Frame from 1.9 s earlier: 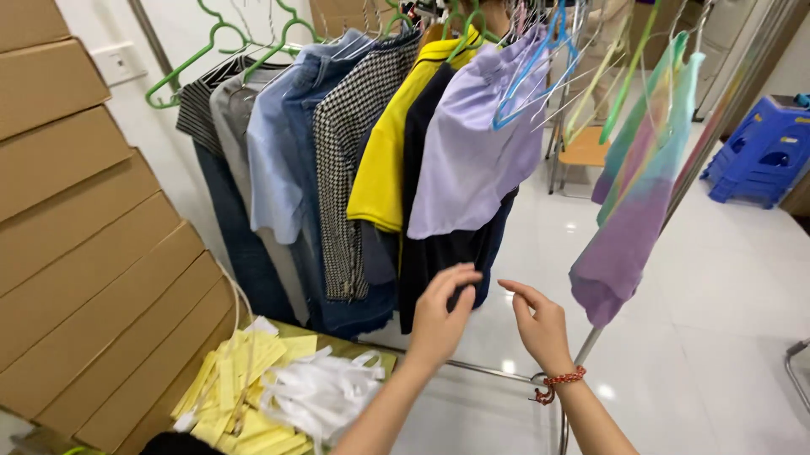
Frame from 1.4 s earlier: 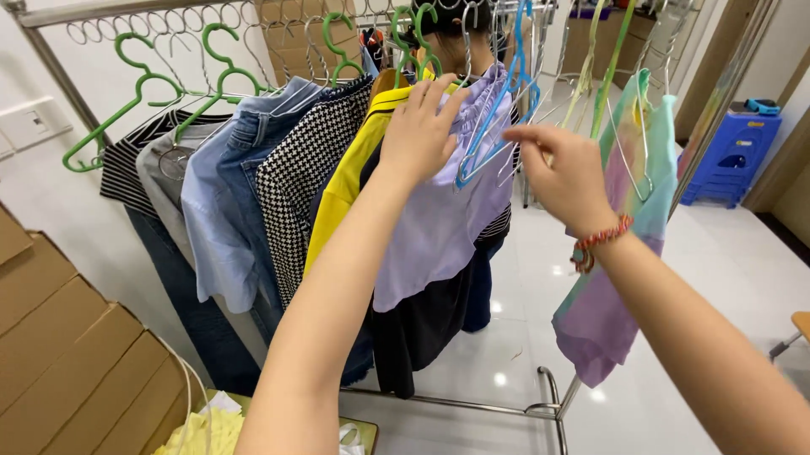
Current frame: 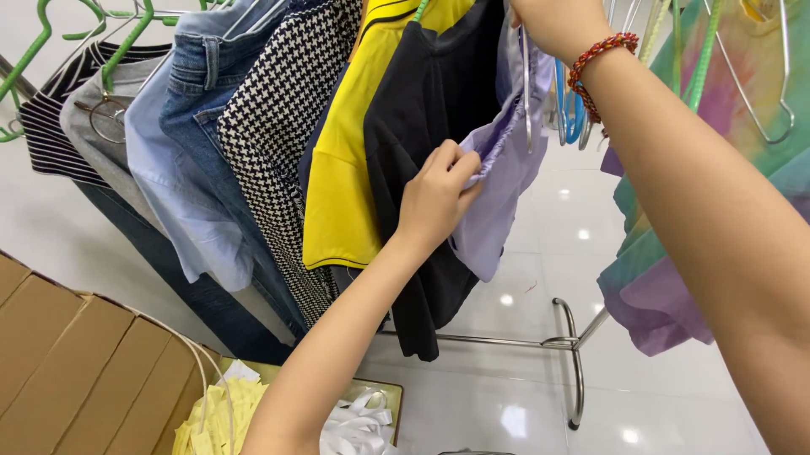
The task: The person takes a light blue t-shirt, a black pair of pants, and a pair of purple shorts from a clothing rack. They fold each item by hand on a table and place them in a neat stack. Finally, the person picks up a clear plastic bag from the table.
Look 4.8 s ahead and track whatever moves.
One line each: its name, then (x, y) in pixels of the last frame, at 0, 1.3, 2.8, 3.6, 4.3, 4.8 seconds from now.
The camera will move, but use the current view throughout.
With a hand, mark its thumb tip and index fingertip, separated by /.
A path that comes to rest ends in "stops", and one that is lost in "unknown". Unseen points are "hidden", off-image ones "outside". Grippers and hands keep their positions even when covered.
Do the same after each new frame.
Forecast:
purple shorts: (500, 177) (481, 325) outside outside outside outside
silver metal hanger: (525, 70) (601, 51) hidden hidden hidden hidden
left hand: (479, 183)/(468, 175) (497, 198)/(492, 205) outside outside outside outside
right hand: (538, 25)/(530, 26) outside outside outside outside outside

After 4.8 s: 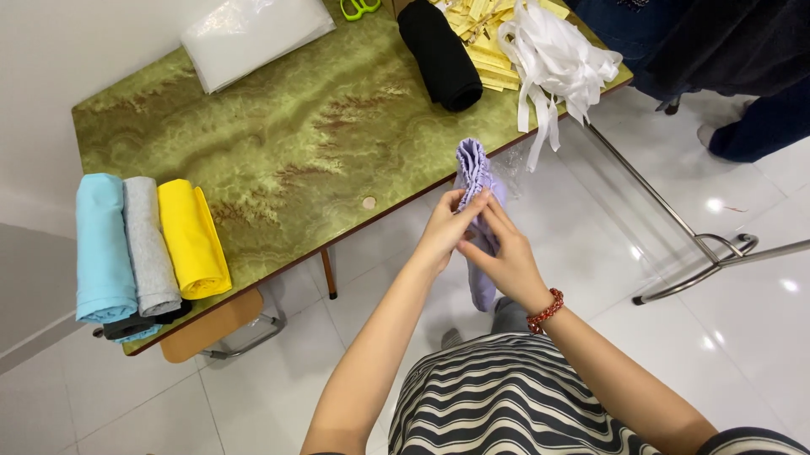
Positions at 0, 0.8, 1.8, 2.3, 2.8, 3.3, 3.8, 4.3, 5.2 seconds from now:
purple shorts: (478, 209) (440, 235) outside (323, 108) (328, 109) (333, 105) (336, 104) (327, 95) (342, 104)
left hand: (490, 189)/(471, 192) (410, 190)/(399, 158) (234, 36)/outside (321, 184)/(310, 168) (329, 172)/(295, 167) (293, 143)/(286, 142) (266, 118)/(252, 103) (268, 116)/(244, 92) (327, 128)/(305, 116)
right hand: (456, 244)/(475, 196) (475, 179)/(454, 131) outside (373, 176)/(370, 159) (362, 121)/(351, 102) (288, 135)/(272, 118) (282, 125)/(274, 117) (277, 114)/(267, 96) (385, 157)/(361, 150)

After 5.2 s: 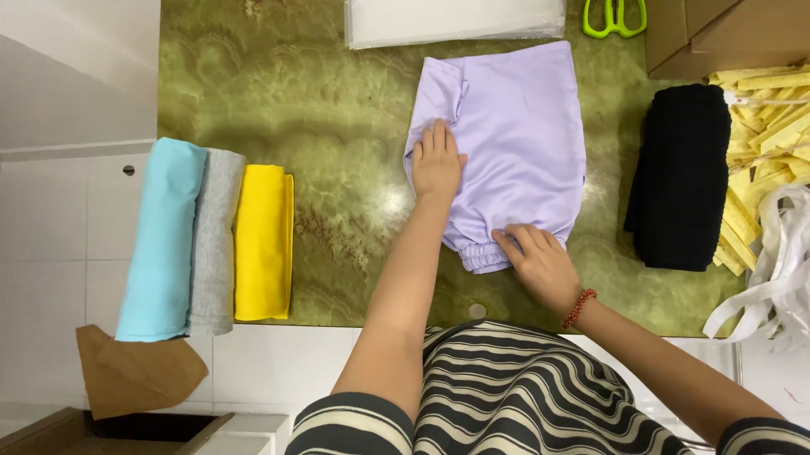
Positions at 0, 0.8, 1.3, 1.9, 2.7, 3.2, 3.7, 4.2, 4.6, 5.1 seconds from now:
purple shorts: (504, 152) (497, 152) (497, 149) (500, 141) (503, 156) (499, 170) (497, 164) (504, 168) (503, 171) (491, 193)
left hand: (464, 157)/(446, 128) (479, 226)/(465, 158) (478, 226)/(467, 152) (474, 184)/(457, 173) (455, 189)/(444, 181) (437, 177)/(445, 153) (456, 185)/(443, 159) (437, 183)/(445, 162) (432, 190)/(443, 170) (429, 160)/(423, 144)
right hand: (519, 261)/(497, 236) (519, 200)/(528, 189) (507, 236)/(500, 215) (508, 179)/(523, 175) (508, 225)/(500, 196) (501, 215)/(497, 202) (493, 172)/(513, 171) (508, 210)/(509, 179) (533, 208)/(513, 186) (523, 204)/(509, 191)

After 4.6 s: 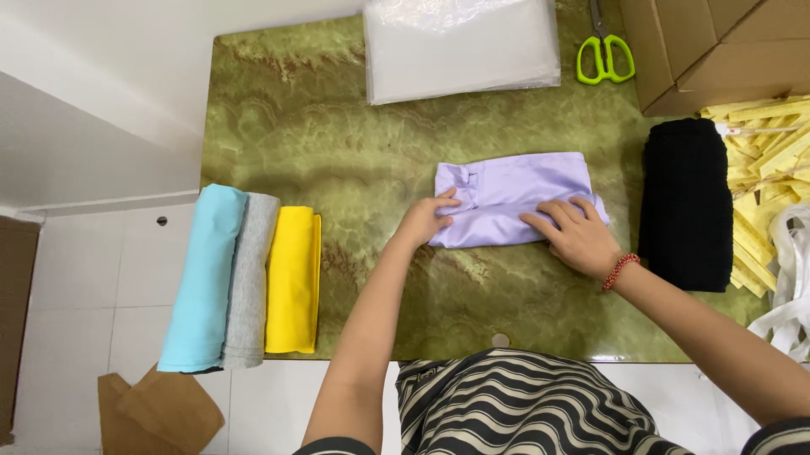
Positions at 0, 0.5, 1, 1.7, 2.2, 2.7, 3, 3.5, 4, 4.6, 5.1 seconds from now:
purple shorts: (516, 202) (508, 222) (526, 228) (533, 233) (616, 205) stops
left hand: (450, 223)/(460, 204) (448, 194)/(442, 180) (464, 198)/(454, 186) (467, 188)/(450, 184) (468, 202)/(463, 196) (454, 221)/(456, 220) (455, 252)/(446, 226) (453, 248)/(449, 224) (426, 166)/(423, 151) (416, 102)/(421, 87) (422, 86)/(419, 89)
right hand: (549, 236)/(528, 215) (538, 232)/(524, 220) (555, 227)/(549, 232) (526, 271)/(509, 236) (587, 234)/(580, 204) (525, 235)/(527, 212) (526, 236)/(524, 214) (529, 233)/(526, 211) (515, 188)/(517, 163) (516, 173)/(515, 147) (516, 173)/(515, 149)

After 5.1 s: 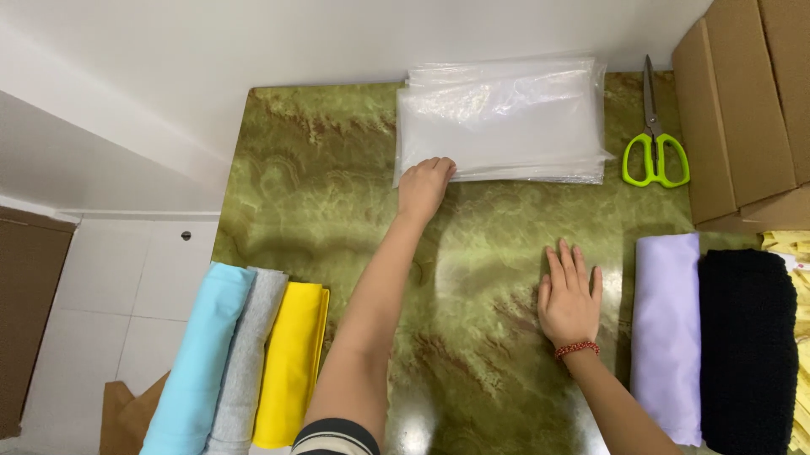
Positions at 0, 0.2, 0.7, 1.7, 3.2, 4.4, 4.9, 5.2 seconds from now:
clear plastic zip bag: (502, 129) (505, 142) (521, 235) (514, 221) (513, 163) (476, 268) (476, 278) (453, 256)
stack of clear plastic bags: (501, 119) (502, 119) (499, 138) (501, 136) (500, 120) (486, 210) stops
left hand: (452, 169)/(449, 171) (460, 185)/(457, 185) (481, 260)/(481, 261) (423, 224)/(417, 215) (430, 178)/(427, 170) (429, 353)/(438, 348) (365, 234)/(371, 209) (419, 263)/(397, 234)
right hand: (547, 277)/(547, 250) (546, 277)/(549, 252) (553, 255)/(569, 260) (534, 247)/(547, 244) (530, 198)/(522, 208) (515, 306)/(517, 304) (521, 335)/(518, 339) (521, 340)/(520, 340)

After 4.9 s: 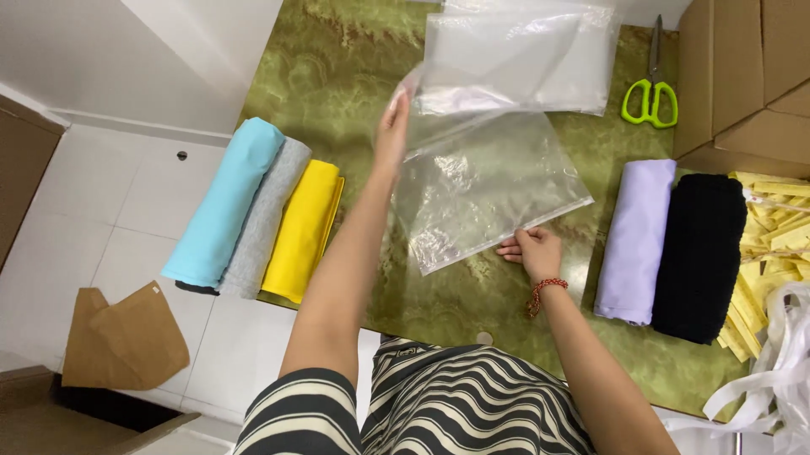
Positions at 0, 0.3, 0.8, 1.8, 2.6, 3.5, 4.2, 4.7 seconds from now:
clear plastic zip bag: (487, 171) (466, 159) (449, 160) (430, 168) (446, 156) (471, 157) (476, 152) (486, 154)
left hand: (404, 95)/(406, 87) (440, 147)/(421, 124) (479, 231)/(466, 203) (524, 248)/(527, 243) (375, 256)/(371, 255) (445, 261)/(441, 245) (431, 228)/(446, 213) (443, 219)/(460, 183)
right hand: (516, 233)/(513, 236) (516, 235)/(513, 240) (502, 233)/(496, 241) (535, 246)/(530, 255) (544, 239)/(540, 246) (578, 233)/(566, 242) (568, 225)/(545, 243) (484, 173)/(479, 168)

